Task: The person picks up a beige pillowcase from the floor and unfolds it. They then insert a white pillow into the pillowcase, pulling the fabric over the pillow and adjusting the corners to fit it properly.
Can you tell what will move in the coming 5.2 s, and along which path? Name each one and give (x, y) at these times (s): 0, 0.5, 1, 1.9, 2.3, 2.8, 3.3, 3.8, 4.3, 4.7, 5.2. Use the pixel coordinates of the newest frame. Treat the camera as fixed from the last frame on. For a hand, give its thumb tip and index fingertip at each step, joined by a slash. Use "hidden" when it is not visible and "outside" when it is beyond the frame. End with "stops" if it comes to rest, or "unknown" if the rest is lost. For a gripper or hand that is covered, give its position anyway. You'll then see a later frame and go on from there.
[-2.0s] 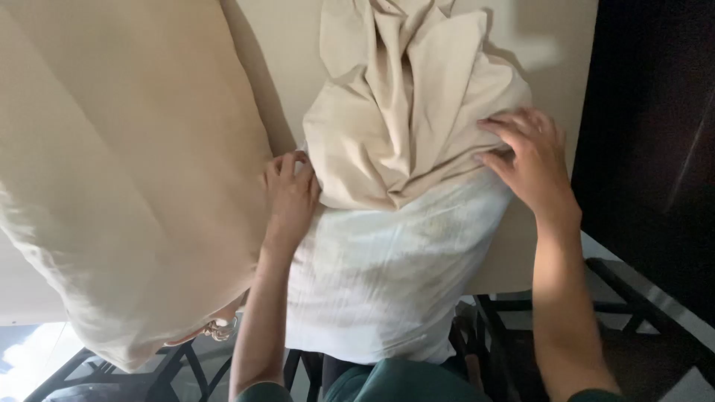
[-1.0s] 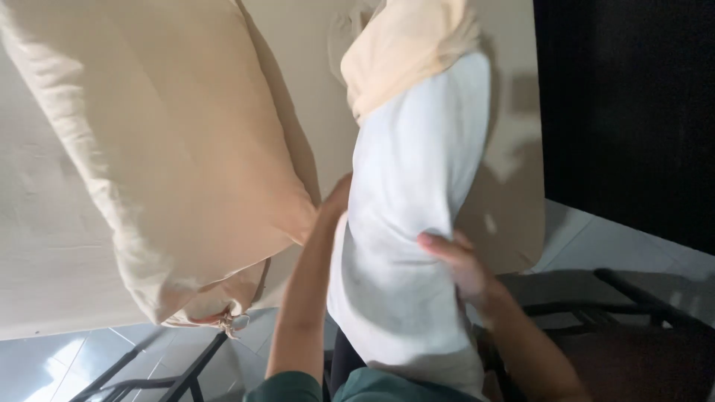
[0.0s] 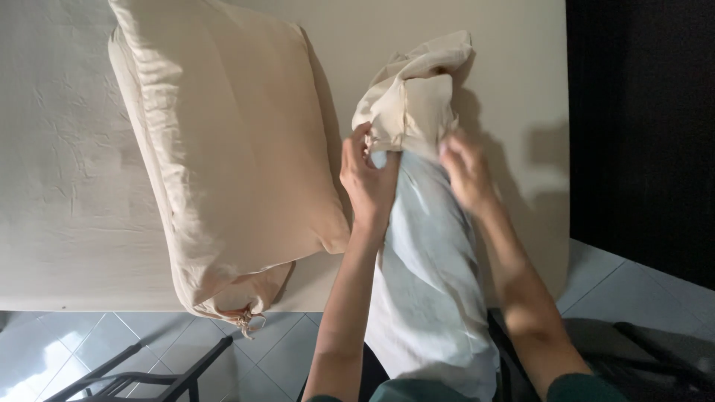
beige pillowcase: (411, 100) (438, 117) (528, 123) (516, 113) (497, 81) (490, 83) (503, 93) (487, 118) (485, 123) (466, 123) (424, 101)
white pillow: (427, 251) (438, 256) (474, 235) (484, 222) (472, 200) (458, 193) (453, 209) (456, 223) (467, 230) (450, 232) (425, 213)
left hand: (387, 155)/(369, 122) (428, 190)/(412, 160) (538, 208)/(551, 187) (454, 155)/(431, 153) (457, 175)/(457, 161) (463, 146)/(457, 105) (475, 144)/(472, 129) (469, 150)/(459, 156) (467, 179)/(463, 180) (420, 164)/(405, 173) (420, 172)/(390, 140)
right hand: (435, 164)/(431, 173) (484, 179)/(486, 166) (594, 216)/(590, 204) (497, 183)/(504, 177) (504, 113)/(523, 108) (507, 127)/(497, 151) (504, 166)/(494, 148) (496, 170)/(500, 189) (516, 154)/(528, 170) (468, 195)/(467, 184) (461, 144)/(464, 134)

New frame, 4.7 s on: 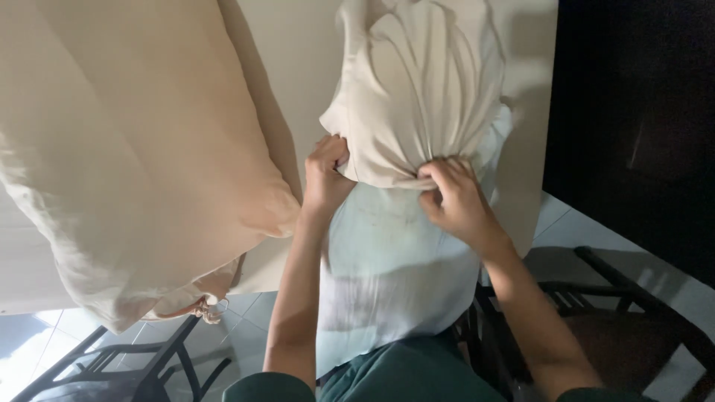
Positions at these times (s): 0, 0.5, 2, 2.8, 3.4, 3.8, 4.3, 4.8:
beige pillowcase: (416, 95) (365, 53) (295, 137) (301, 155) (300, 149) (326, 152) (382, 115) (418, 74)
white pillow: (400, 240) (375, 203) (334, 305) (352, 311) (353, 305) (347, 304) (380, 268) (416, 218)
left hand: (361, 153)/(342, 168) (368, 151)/(324, 114) (326, 186)/(300, 202) (352, 237)/(331, 251) (345, 226)/(321, 240) (319, 204)/(312, 195) (399, 241)/(393, 210) (365, 132)/(328, 117)
right hand: (422, 188)/(420, 177) (418, 108)/(421, 94) (373, 265)/(383, 287) (384, 158)/(387, 147) (377, 176)/(382, 155) (379, 270)/(392, 279) (463, 185)/(479, 172) (432, 135)/(446, 111)

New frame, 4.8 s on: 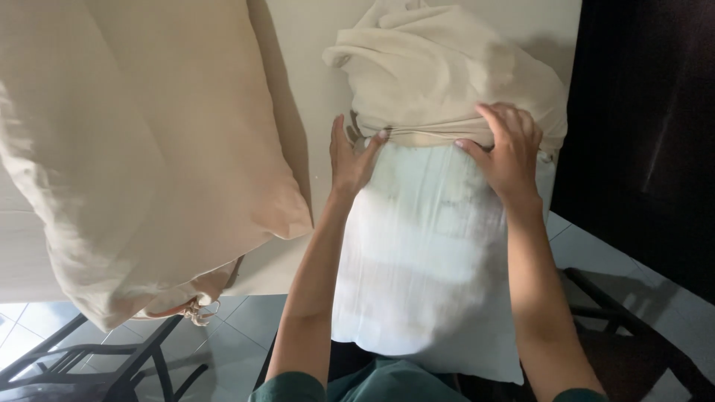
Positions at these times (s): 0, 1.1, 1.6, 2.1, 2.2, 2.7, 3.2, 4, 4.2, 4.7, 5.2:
beige pillowcase: (449, 78) (472, 111) (460, 99) (471, 86) (473, 88) (348, 94) (320, 129) (344, 135) (344, 127) (373, 157) (465, 95)
white pillow: (433, 223) (450, 237) (449, 230) (459, 231) (455, 232) (356, 293) (353, 312) (365, 310) (363, 300) (380, 326) (434, 254)
left hand: (388, 132)/(349, 115) (379, 136)/(385, 133) (361, 146)/(363, 141) (449, 170)/(452, 141) (439, 175)/(441, 142) (380, 141)/(335, 104) (355, 220)/(339, 202) (373, 212)/(353, 208) (353, 197)/(328, 188) (417, 261)/(391, 244) (466, 255)/(475, 232)
right hand: (458, 141)/(474, 117) (519, 164)/(527, 167) (566, 92)/(565, 100) (549, 179)/(563, 180) (540, 201)/(544, 207) (352, 284)/(363, 300) (383, 132)/(381, 110) (418, 132)/(417, 125) (413, 175)/(416, 172) (463, 189)/(462, 190) (565, 173)/(572, 157)

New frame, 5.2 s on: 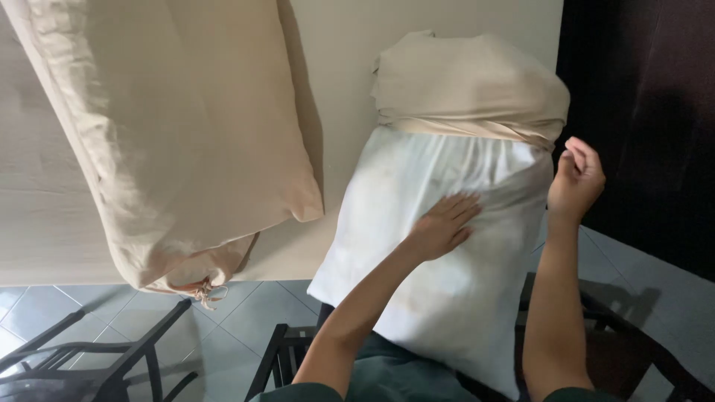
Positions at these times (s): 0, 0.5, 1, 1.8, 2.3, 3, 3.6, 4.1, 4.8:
beige pillowcase: (469, 89) (474, 100) (497, 124) (498, 107) (482, 114) (488, 90) (448, 54) (427, 56) (441, 43)
white pillow: (441, 229) (458, 216) (462, 233) (464, 226) (464, 221) (467, 214) (429, 232) (431, 223) (437, 207)
left hand: (470, 228)/(478, 208) (409, 110)/(402, 108) (429, 121)/(419, 124) (425, 115)/(421, 131) (390, 110)/(397, 134) (408, 152)/(391, 142) (431, 91)/(398, 56) (418, 110)/(401, 84) (418, 118)/(410, 97)
right hand: (553, 153)/(558, 140) (500, 136)/(500, 136) (501, 208)/(500, 209) (505, 190)/(498, 188) (573, 133)/(568, 131) (548, 191)/(538, 209) (421, 205)/(437, 236) (448, 79)/(451, 71) (478, 106)/(483, 71)

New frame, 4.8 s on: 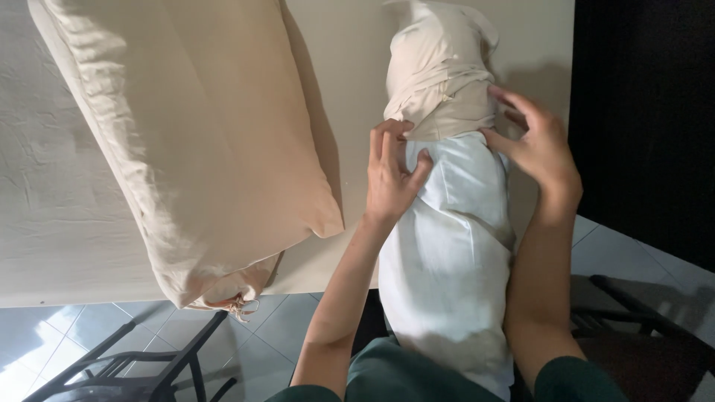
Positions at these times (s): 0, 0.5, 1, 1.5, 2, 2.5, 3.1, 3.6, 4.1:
beige pillowcase: (441, 73) (450, 107) (435, 117) (450, 120) (468, 76) (488, 106) (487, 83) (492, 96) (499, 80)
white pillow: (447, 229) (440, 250) (447, 262) (460, 267) (481, 203) (485, 221) (490, 201) (485, 209) (491, 189)
left hand: (423, 145)/(413, 127) (407, 141)/(398, 130) (448, 216)/(425, 204) (455, 204)/(460, 204) (452, 202)/(459, 192) (406, 63)/(388, 69) (419, 107)/(414, 110) (396, 87)/(403, 98) (405, 84)/(413, 86)
right hand: (483, 127)/(486, 94) (473, 173)/(467, 186) (486, 159)/(491, 150) (504, 182)/(512, 176) (541, 146)/(546, 121) (455, 201)/(475, 220) (517, 118)/(520, 114) (594, 73)/(585, 81) (472, 110)/(480, 97)

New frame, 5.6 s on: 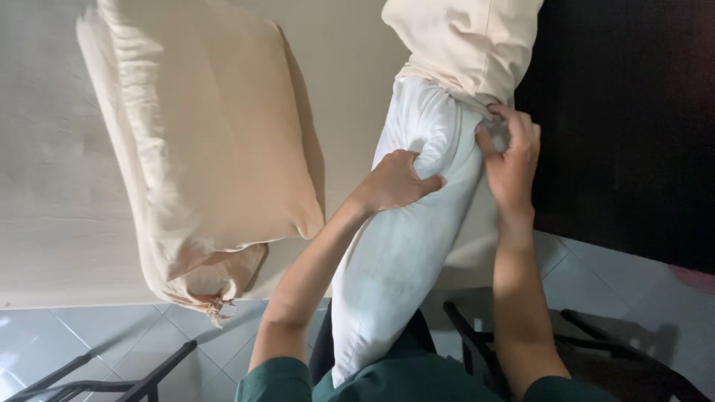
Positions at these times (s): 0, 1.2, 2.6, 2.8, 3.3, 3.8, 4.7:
beige pillowcase: (469, 45) (497, 226) (455, 157) (441, 174) (434, 154) (424, 154) (406, 144)
white pillow: (411, 207) (394, 291) (373, 264) (347, 254) (362, 236) (329, 224) (323, 215)
left hand: (440, 181)/(426, 184) (435, 236)/(424, 218) (407, 214)/(403, 191) (393, 191)/(390, 194) (378, 173)/(379, 155) (355, 168)/(338, 160) (415, 251)/(398, 227)
right hand: (477, 130)/(487, 110) (465, 265)/(478, 266) (423, 221)/(428, 221) (391, 244)/(395, 244) (427, 215)/(436, 213) (357, 217)/(374, 237) (440, 198)/(446, 203)

